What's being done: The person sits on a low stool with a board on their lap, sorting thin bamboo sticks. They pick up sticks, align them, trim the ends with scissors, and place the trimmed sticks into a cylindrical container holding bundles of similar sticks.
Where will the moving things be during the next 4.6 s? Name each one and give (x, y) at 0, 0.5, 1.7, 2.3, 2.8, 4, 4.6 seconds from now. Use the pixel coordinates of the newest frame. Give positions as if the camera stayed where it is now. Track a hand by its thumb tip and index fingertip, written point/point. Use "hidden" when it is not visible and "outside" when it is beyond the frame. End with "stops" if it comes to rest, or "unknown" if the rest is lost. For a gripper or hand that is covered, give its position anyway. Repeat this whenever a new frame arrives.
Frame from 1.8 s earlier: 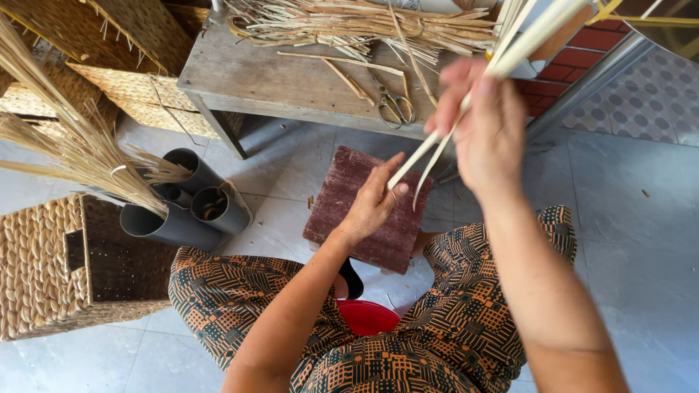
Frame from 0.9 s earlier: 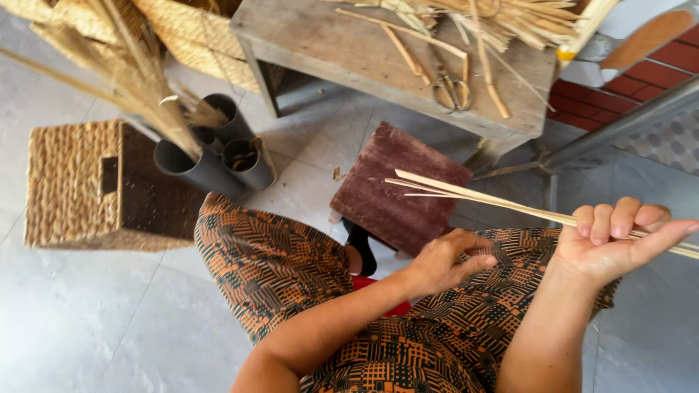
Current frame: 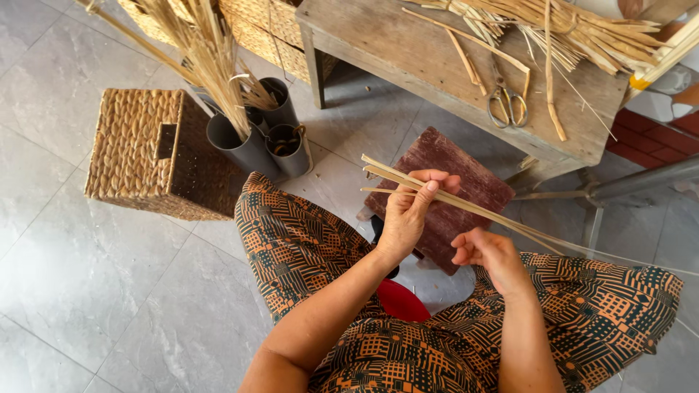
bunch of long flat bamboo strips: (508, 224) (480, 207) (509, 198) (510, 202) (503, 200) (493, 197) (510, 197)
left hand: (433, 183)/(444, 176) (438, 181)/(454, 160) (453, 184)/(468, 182) (456, 187)/(470, 187) (451, 182)/(464, 177) (442, 178)/(454, 173) (445, 176)/(461, 174)
right hand: (485, 224)/(460, 235) (479, 199)/(474, 190) (520, 201)/(507, 200) (516, 202)/(500, 194) (508, 197)/(492, 193) (498, 194)/(484, 189) (517, 196)/(510, 182)

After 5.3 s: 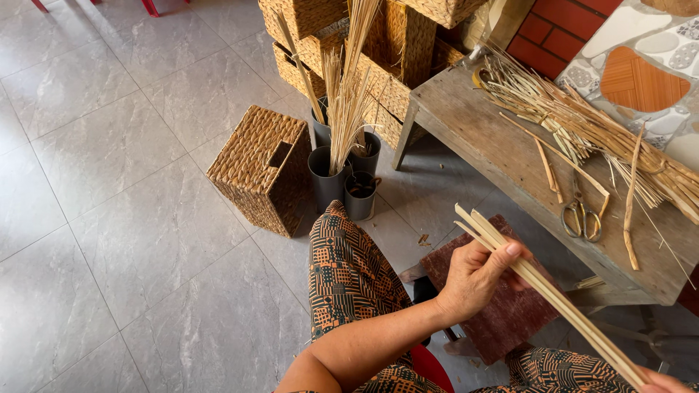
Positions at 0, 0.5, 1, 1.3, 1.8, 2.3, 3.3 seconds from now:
bunch of long flat bamboo strips: (584, 325) (551, 332) (532, 326) (523, 326) (539, 328) (563, 347) (554, 332)
left hand: (510, 248)/(525, 258) (501, 261)/(511, 263) (493, 268)/(509, 272) (493, 268)/(507, 273) (511, 277)/(519, 255) (537, 293)/(544, 264) (523, 280)/(531, 282)
right hand: (628, 341)/(624, 329) (571, 350)/(569, 332) (531, 337)/(521, 336) (528, 342)/(511, 336) (536, 330)/(517, 329) (555, 341)/(526, 333) (563, 342)/(531, 334)

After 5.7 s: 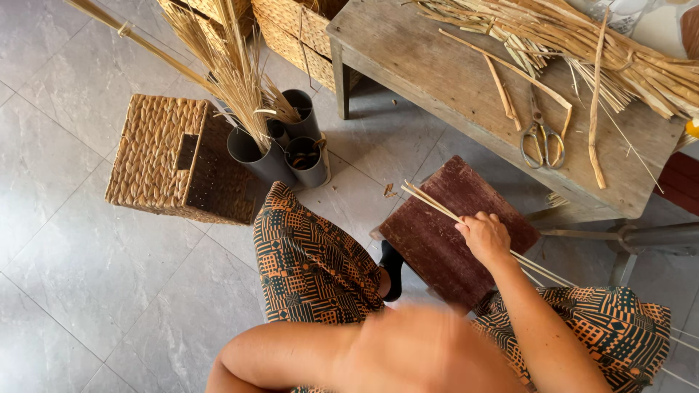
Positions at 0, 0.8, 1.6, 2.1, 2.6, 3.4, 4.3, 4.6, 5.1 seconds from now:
bunch of long flat bamboo strips: (524, 263) (515, 248) (517, 246) (524, 255) (525, 258) (529, 257) stops
gray tube holder with sticks: (278, 145) (279, 138) (281, 146) (289, 156) stops
left hand: (477, 341)/(507, 334) (279, 125)/(257, 109) (277, 150)/(270, 139) (290, 147)/(278, 135) (316, 152)/(315, 141) (310, 131)/(301, 113) (318, 135)/(307, 132) (314, 111)/(296, 109) (329, 105)/(322, 106)
right hand: (455, 223)/(460, 218) (452, 222)/(459, 217) (451, 221)/(460, 220) (453, 222)/(461, 220) (447, 223)/(458, 226) (452, 238)/(466, 228) (451, 249)/(458, 230) (451, 251)/(458, 232) (451, 259)/(454, 230)

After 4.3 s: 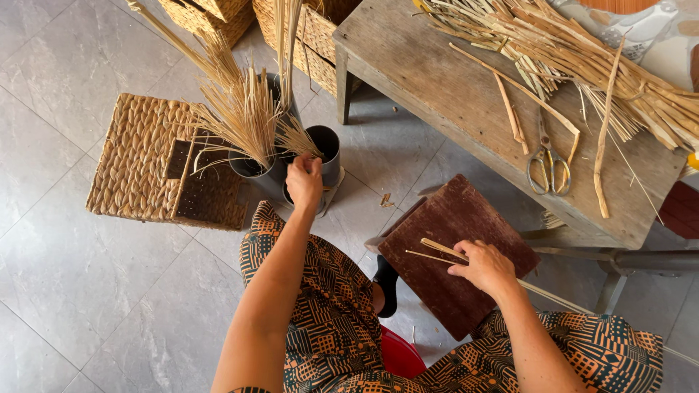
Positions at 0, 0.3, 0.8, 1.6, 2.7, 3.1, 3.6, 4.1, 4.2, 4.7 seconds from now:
bunch of long flat bamboo strips: (530, 287) (530, 288) (533, 289) (663, 370) stops
bundle of thin bamboo sticks: hidden hidden (326, 123) (566, 199) (588, 177) (592, 180) (450, 115) (430, 116) (430, 116) (441, 116)
left hand: (318, 149)/(308, 144) (316, 123)/(296, 119) (333, 119)/(325, 120) (596, 216)/(609, 187) (439, 233)/(442, 213) (477, 235)/(476, 235) (458, 169)/(475, 163) (444, 167)/(458, 156) (445, 168)/(460, 157) (459, 185)/(472, 179)
right hand: (450, 272)/(457, 252) (451, 274)/(457, 253) (451, 282)/(454, 252) (442, 228)/(456, 211) (483, 211)/(478, 209) (507, 218)/(500, 208) (453, 258)/(456, 254) (455, 252)/(448, 250) (455, 249)/(448, 249) (467, 238)/(465, 240)

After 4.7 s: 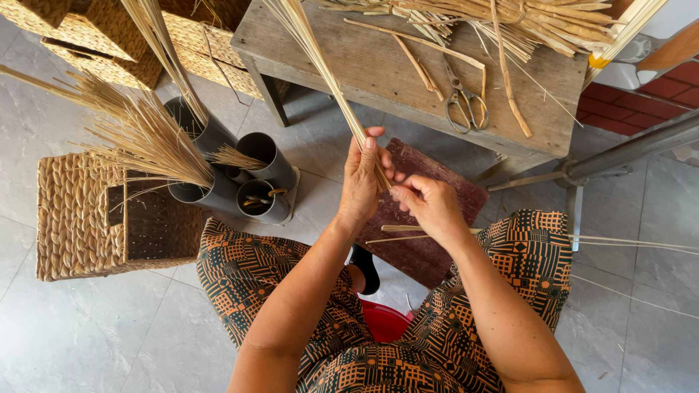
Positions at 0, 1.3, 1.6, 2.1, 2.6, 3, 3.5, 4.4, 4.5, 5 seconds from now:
single long bamboo strip: hidden hidden (481, 237) (494, 236) (512, 282) (489, 273) (493, 274) (563, 272) (558, 267) (493, 238)
bundle of thin bamboo sticks: (331, 82) (538, 145) (557, 181) (625, 258) (502, 279) (470, 282) (474, 284) (394, 266) (378, 261) (308, 235)
left hand: (368, 140)/(381, 131) (384, 251)/(382, 238) (379, 238)/(386, 233) (319, 232)/(333, 221) (347, 286)/(357, 270) (363, 304)/(365, 279) (395, 326)/(378, 282) (266, 292)/(270, 285) (245, 291)/(249, 286) (147, 265)/(103, 249)
right hand: (397, 188)/(397, 190) (450, 159)/(446, 156) (497, 173)/(494, 169) (607, 242)/(597, 237) (495, 282)/(483, 267) (460, 264)/(446, 255) (464, 265)/(451, 256) (393, 280)/(425, 242) (389, 264)/(406, 226) (365, 233)/(362, 230)

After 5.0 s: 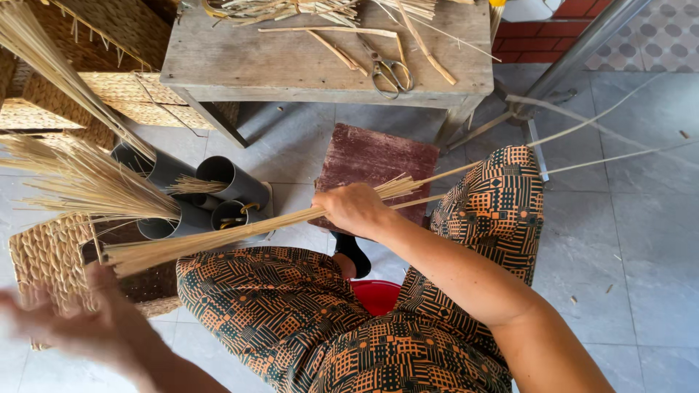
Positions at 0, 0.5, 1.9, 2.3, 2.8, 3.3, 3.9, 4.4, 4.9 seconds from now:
single long bamboo strip: (437, 177) (408, 199) (367, 208) (356, 214) (351, 226) (349, 228) (351, 228) (349, 229) (344, 233)
bundle of thin bamboo sticks: (268, 225) (281, 287) (229, 291) (209, 295) (197, 311) (193, 318) (205, 319) (203, 319) (204, 306)
metal scissors: (382, 67) (382, 67) (375, 63) (397, 172) (378, 260) (371, 253) (372, 257) stops
left hand: (98, 276)/(52, 271) (367, 229)/(368, 218) (332, 233)/(332, 243) (318, 237)/(321, 242) (322, 246)/(321, 248) (319, 246)/(318, 249) (322, 247)/(320, 257) (323, 247)/(330, 242) (303, 268)/(295, 244)
right hand: (321, 208)/(319, 207) (296, 269)/(301, 267) (384, 84)/(377, 57) (384, 189)/(388, 159) (370, 265)/(366, 266) (365, 259)/(361, 261) (363, 263)/(363, 268) stops

